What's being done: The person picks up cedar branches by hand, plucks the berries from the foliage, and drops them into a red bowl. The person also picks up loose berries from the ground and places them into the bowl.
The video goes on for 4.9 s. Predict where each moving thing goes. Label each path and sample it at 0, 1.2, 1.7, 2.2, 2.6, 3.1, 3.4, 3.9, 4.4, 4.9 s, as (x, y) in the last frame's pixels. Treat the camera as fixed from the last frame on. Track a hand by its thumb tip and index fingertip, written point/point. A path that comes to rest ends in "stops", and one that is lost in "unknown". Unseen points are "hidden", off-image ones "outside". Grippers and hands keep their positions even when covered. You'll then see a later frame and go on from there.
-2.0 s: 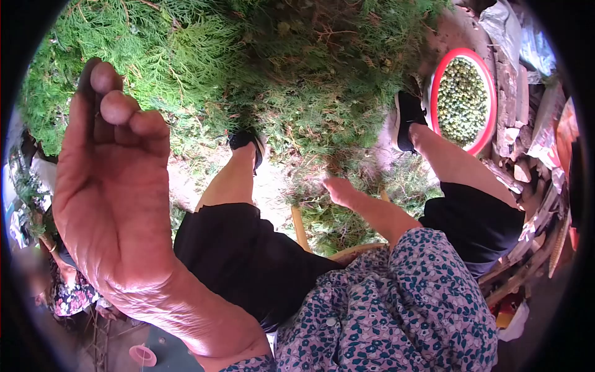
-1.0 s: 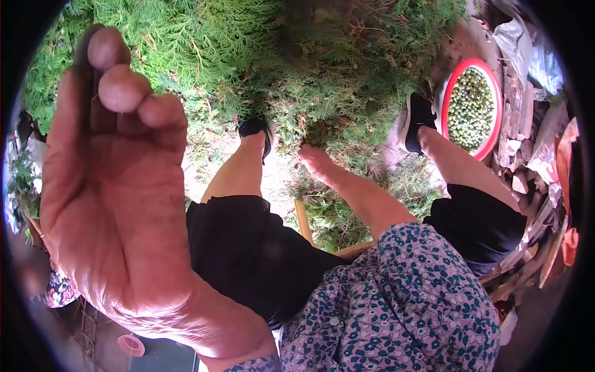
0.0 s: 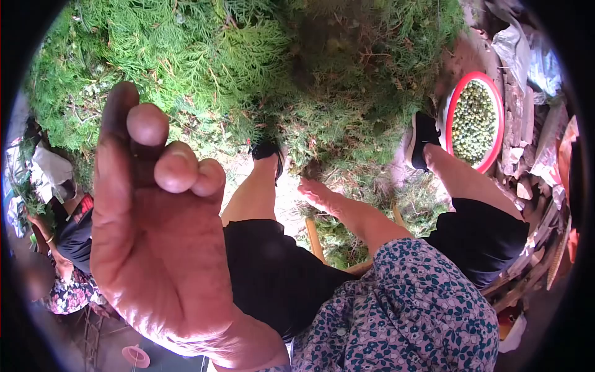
green cedar branch: hidden hidden hidden hidden (388, 143) (425, 123) (484, 60) (496, 88) (426, 86) (438, 42)
left hand: (99, 166)/(131, 93) (186, 66)/(231, 25) (182, 79)/(218, 26) (208, 63)/(248, 19) (215, 56)/(268, 10) (324, 55)/(325, 31) (512, 202)/(503, 145) (505, 56)/(454, 11) (349, 49)/(364, 7) (374, 18)/outside
right hand: (299, 196)/(298, 190) (374, 146)/(378, 143) (395, 164)/(394, 160) (395, 137)/(407, 131) (400, 136)/(398, 135) (463, 105)/(452, 95) (539, 63)/(525, 42) (458, 135)/(454, 112) (438, 261)/(447, 220) (472, 200)/(494, 136)

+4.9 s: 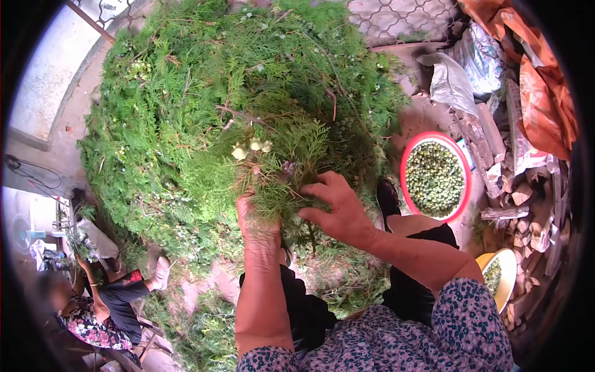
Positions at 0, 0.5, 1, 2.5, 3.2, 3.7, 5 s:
green cedar branch: (270, 177) (271, 167) (269, 169) (287, 164) (287, 168) (285, 169) (290, 167)
left hand: (256, 178)/(257, 162) (248, 164)/(262, 153) (295, 174)/(285, 162) (298, 173)/(296, 167) (297, 177)/(294, 172) (295, 180)/(295, 178) (306, 179)/(309, 174)
right hand: (306, 216)/(307, 190) (310, 195)/(316, 181) (300, 181)/(306, 164) (315, 170)/(311, 172) (316, 169)/(311, 168) (314, 169)/(307, 161) (311, 173)/(310, 157)

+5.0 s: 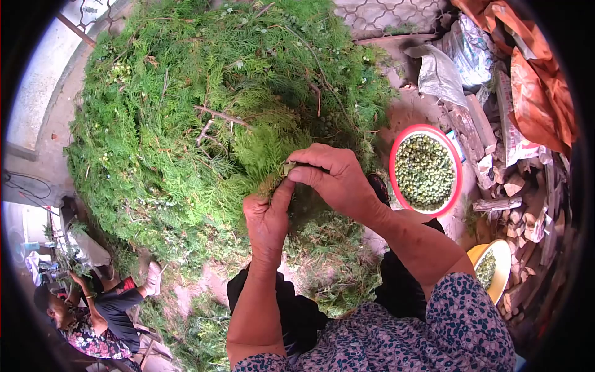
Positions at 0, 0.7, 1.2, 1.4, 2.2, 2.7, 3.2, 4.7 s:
green cedar branch: (271, 169) (274, 172) (270, 174) (270, 171) (276, 177) (266, 179) (272, 174) (265, 187)
handful of green cedar berries: (291, 168) (297, 166) (302, 165) (313, 181) (310, 178) (308, 176) (320, 182) hidden
left hand: (289, 182)/(293, 176) (278, 178)/(272, 168) (288, 178)/(274, 165) (290, 182)/(283, 170) (267, 178)/(278, 169) (279, 188)/(281, 183) (272, 176)/(288, 171) (207, 180)/(221, 178)
right hand: (294, 176)/(292, 158) (318, 152)/(314, 154) (299, 172)/(297, 157) (305, 160)/(302, 173) (308, 163)/(302, 162) (298, 189)/(295, 177) (312, 165)/(304, 161) (387, 134)/(383, 129)

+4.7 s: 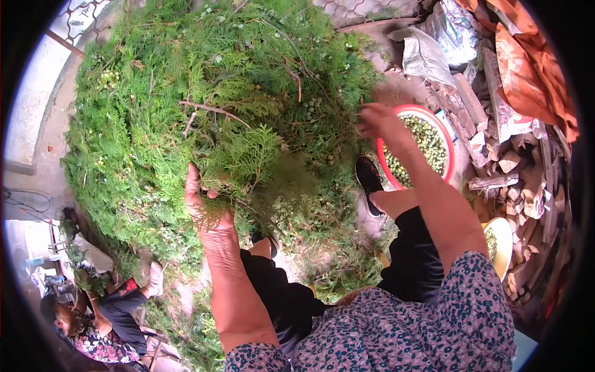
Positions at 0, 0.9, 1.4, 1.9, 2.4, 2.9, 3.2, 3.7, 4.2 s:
green cedar branch: (244, 167) (274, 167) (270, 155) (261, 163) (265, 163) (269, 161) (273, 159) (236, 178) (207, 198)
handful of green cedar berries: hidden (272, 147) (281, 150) (277, 157) (280, 156) (302, 149) (314, 145) hidden hidden
left hand: (190, 165)/(202, 162) (288, 167)/(271, 146) (290, 170)/(283, 156) (287, 175)/(284, 164) (281, 177)/(271, 164) (281, 167)/(279, 160) (267, 161)/(266, 153) (208, 185)/(213, 168) (192, 201)/(195, 182)
right hand: (364, 110)/(361, 107) (293, 160)/(289, 141) (275, 170)/(282, 134) (267, 164)/(273, 146) (273, 140)/(270, 155) (277, 147)/(279, 158) (307, 124)/(304, 133) (437, 116)/(435, 116) (377, 126)/(371, 122)

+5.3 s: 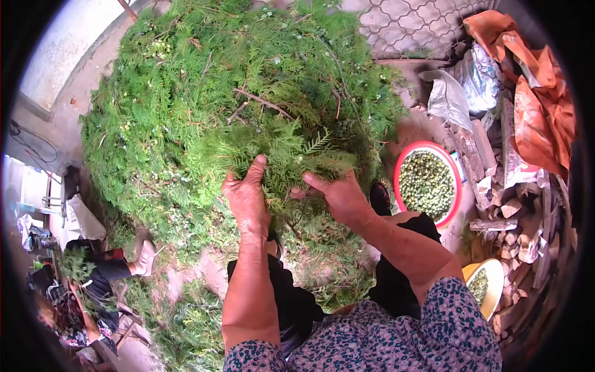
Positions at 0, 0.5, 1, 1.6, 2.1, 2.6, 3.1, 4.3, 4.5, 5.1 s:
green cedar branch: (274, 158) (289, 146) (277, 147) (273, 147) (236, 179) (211, 239) (175, 333) hidden hidden hidden
left hand: (258, 157)/(243, 160) (302, 166)/(293, 156) (293, 162)/(284, 152) (302, 175)/(299, 161) (262, 192)/(261, 192) (158, 254)/(162, 239) (173, 333)/(174, 329) (226, 323)/(224, 319) (243, 323)/(239, 321) (249, 315)/(238, 312)
right hand: (307, 173)/(301, 162) (303, 168)/(303, 156) (331, 140)/(332, 133) (311, 169)/(307, 162) (327, 171)/(321, 165) (450, 149)/(453, 136) (413, 155)/(408, 152) (394, 189)/(391, 185) (397, 195)/(396, 192) (396, 220)/(397, 217)

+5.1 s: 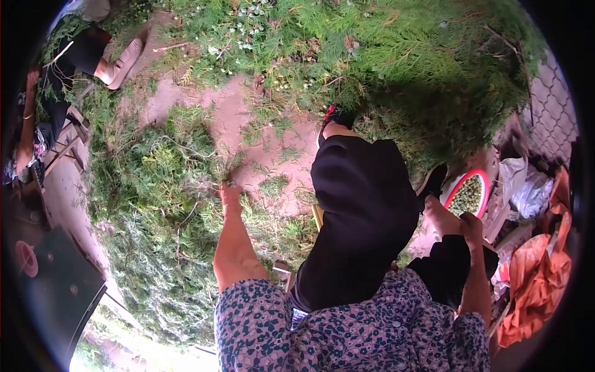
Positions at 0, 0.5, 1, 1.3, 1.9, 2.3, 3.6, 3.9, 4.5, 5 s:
left hand: (237, 189)/(223, 177) (257, 147)/(252, 137) (273, 125)/(271, 122) (303, 110)/(302, 107) (306, 106)/(307, 103) (308, 107)/(305, 101) (511, 195)/(506, 188) (514, 187)/(508, 181) (504, 192)/(497, 184) (500, 196)/(492, 185)
right hand: (463, 220)/(462, 218) (441, 219)/(439, 212) (437, 220)/(434, 209) (433, 223)/(431, 216) (432, 214)/(431, 208) (433, 210)/(433, 205) (479, 220)/(473, 216) (489, 218)/(487, 218) (460, 208)/(463, 206) (461, 198)/(463, 198)

